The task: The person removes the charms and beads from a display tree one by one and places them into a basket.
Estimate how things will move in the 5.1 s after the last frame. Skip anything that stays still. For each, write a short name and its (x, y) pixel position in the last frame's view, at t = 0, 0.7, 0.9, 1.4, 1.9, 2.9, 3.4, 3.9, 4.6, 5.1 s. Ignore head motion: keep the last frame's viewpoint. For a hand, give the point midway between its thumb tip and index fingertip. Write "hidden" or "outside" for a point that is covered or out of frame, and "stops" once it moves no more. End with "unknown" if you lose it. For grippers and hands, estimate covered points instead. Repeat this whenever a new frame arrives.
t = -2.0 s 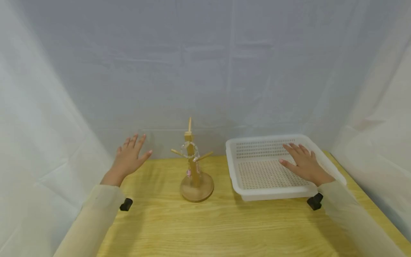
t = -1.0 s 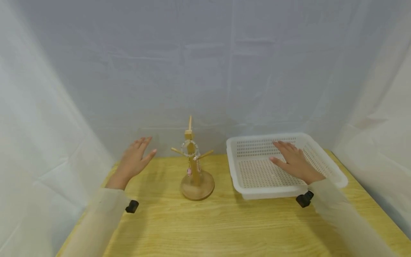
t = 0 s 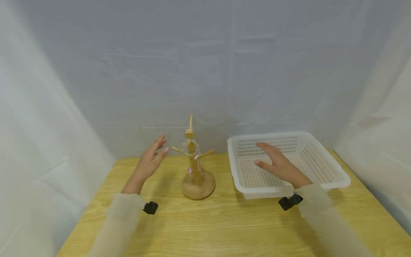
left hand: (163, 141) (169, 142) (171, 143) (175, 144) stops

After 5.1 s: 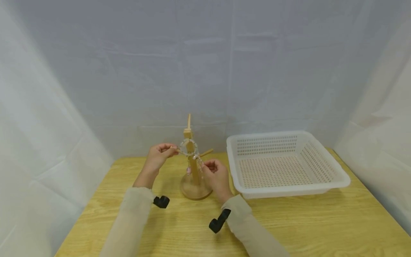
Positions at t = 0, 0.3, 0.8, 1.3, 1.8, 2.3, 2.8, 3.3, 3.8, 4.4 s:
clear bracelet with red charm: (200, 164) (202, 164) (203, 163) (205, 161) (208, 159) (211, 158) (214, 157) (220, 156) (232, 157) (253, 158)
right hand: (198, 164) (199, 163) (200, 161) (201, 159) (203, 156) (207, 154) (209, 151) (216, 150) (227, 148) (245, 150)

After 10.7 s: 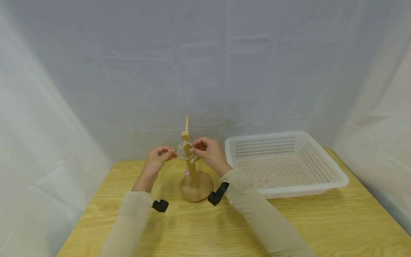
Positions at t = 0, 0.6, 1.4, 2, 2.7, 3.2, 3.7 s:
pale bead bracelet: (186, 151) (186, 151) (185, 153) (184, 154) (184, 157) (200, 155) (216, 158)
right hand: (186, 148) (185, 148) (183, 148) (183, 149) (184, 152) (199, 150) (214, 153)

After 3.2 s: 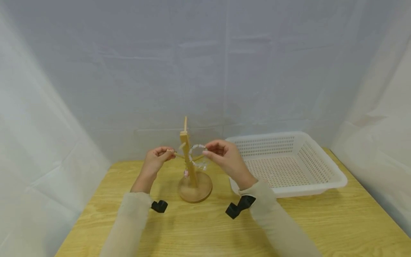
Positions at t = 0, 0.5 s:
pale bead bracelet: (198, 155) (214, 158)
right hand: (198, 151) (213, 154)

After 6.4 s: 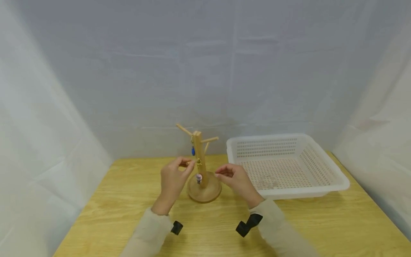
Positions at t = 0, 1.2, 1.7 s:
left hand: (189, 160) (173, 125) (180, 127)
right hand: (210, 173) (198, 181) (198, 180)

